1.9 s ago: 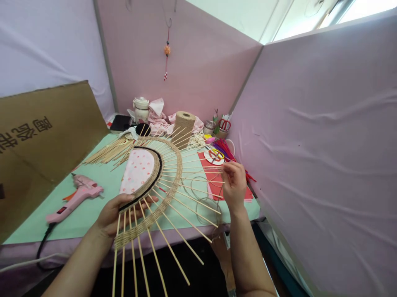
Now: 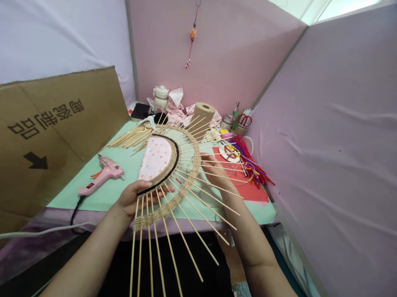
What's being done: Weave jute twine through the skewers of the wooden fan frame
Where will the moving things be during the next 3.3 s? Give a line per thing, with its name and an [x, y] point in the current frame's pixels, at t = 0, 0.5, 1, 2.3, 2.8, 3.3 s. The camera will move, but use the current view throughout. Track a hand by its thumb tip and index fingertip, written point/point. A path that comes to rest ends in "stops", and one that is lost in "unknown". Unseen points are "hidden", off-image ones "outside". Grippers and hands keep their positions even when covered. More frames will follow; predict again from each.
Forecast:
strand of jute twine: [205, 186] [205, 189] hidden [217, 175] [212, 179] [206, 184]

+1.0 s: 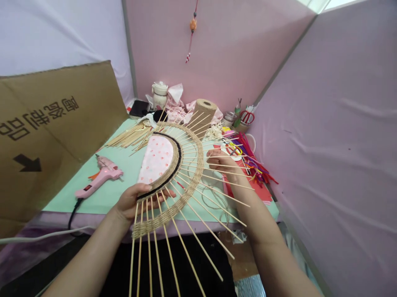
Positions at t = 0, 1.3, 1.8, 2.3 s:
strand of jute twine: hidden [219, 175] [213, 180] [207, 184]

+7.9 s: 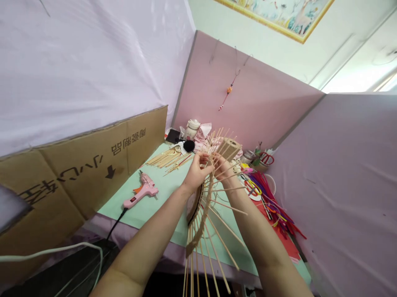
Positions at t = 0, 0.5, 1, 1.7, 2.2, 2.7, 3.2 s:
strand of jute twine: [214, 200] [219, 194] [221, 189] [224, 185] [227, 182] stops
left hand: [212, 167]/[208, 156] [212, 168]/[210, 160] [207, 168]/[214, 160] [207, 166]/[217, 161] stops
right hand: [210, 157]/[213, 153] [214, 150]/[219, 148] [213, 150]/[220, 148] [214, 147]/[219, 145] [229, 145]/[230, 144] [240, 140]/[236, 138] [242, 129]/[238, 126]

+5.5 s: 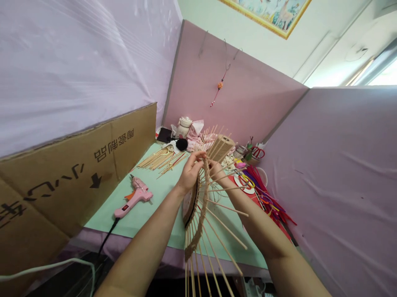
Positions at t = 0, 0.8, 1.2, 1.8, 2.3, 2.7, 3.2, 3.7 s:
wooden skewer fan frame: [198, 198] [192, 198] [192, 197] [193, 195] [193, 196] [193, 198] [194, 198] [188, 198]
strand of jute twine: [215, 193] [219, 188] [217, 187] [214, 187] [210, 187] [206, 189] [203, 191] [208, 190]
left hand: [201, 162]/[205, 153] [197, 150]/[188, 150] [197, 150]/[189, 149] [198, 151]/[191, 150] [199, 151]/[192, 150] [196, 149]/[194, 148] stops
right hand: [205, 164]/[204, 166] [216, 150]/[214, 152] [208, 136]/[209, 140] [196, 114]/[196, 118] [200, 121]/[198, 124] [198, 164]/[199, 168] [196, 165]/[195, 168] [197, 154]/[195, 157]

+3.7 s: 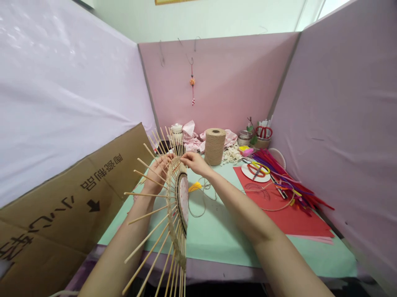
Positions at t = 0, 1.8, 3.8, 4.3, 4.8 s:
strand of jute twine: [202, 191] [203, 190] [205, 185] [207, 184] [209, 190]
left hand: [170, 157]/[173, 155] [171, 157]/[174, 157] [169, 156]/[174, 157] [168, 157]/[174, 156] [172, 157]/[174, 164]
right hand: [181, 158]/[181, 161] [194, 166]/[191, 168] [180, 129]/[175, 129] [195, 142]/[190, 140] [203, 166]/[197, 166]

